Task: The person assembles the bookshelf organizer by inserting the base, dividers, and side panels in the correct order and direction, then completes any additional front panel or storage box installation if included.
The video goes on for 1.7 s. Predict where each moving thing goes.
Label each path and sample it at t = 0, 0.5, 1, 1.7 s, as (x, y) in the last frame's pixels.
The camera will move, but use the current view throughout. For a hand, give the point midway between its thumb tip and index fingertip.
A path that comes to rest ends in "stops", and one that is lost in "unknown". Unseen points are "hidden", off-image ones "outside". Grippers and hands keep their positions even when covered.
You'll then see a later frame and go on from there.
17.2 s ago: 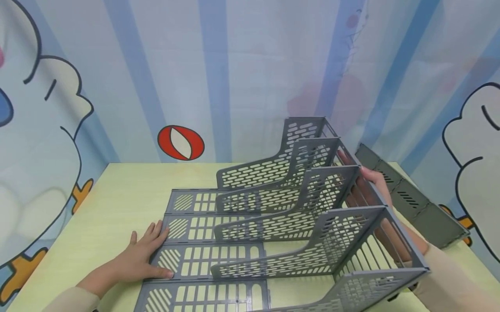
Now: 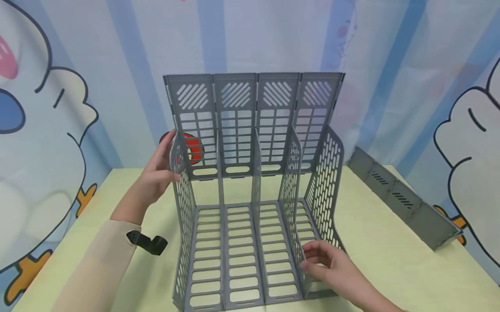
left hand: (184, 153) (180, 141) (174, 90) (180, 79)
right hand: (297, 248) (308, 221) (336, 111) (325, 77)

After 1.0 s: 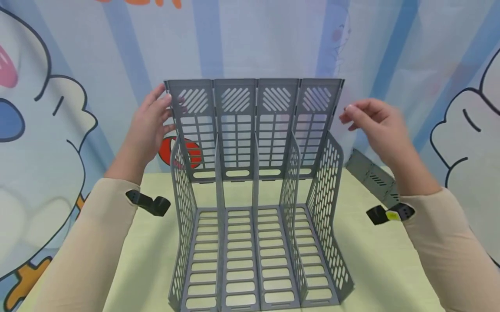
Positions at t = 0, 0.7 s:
left hand: (176, 94) (181, 83)
right hand: (334, 117) (325, 82)

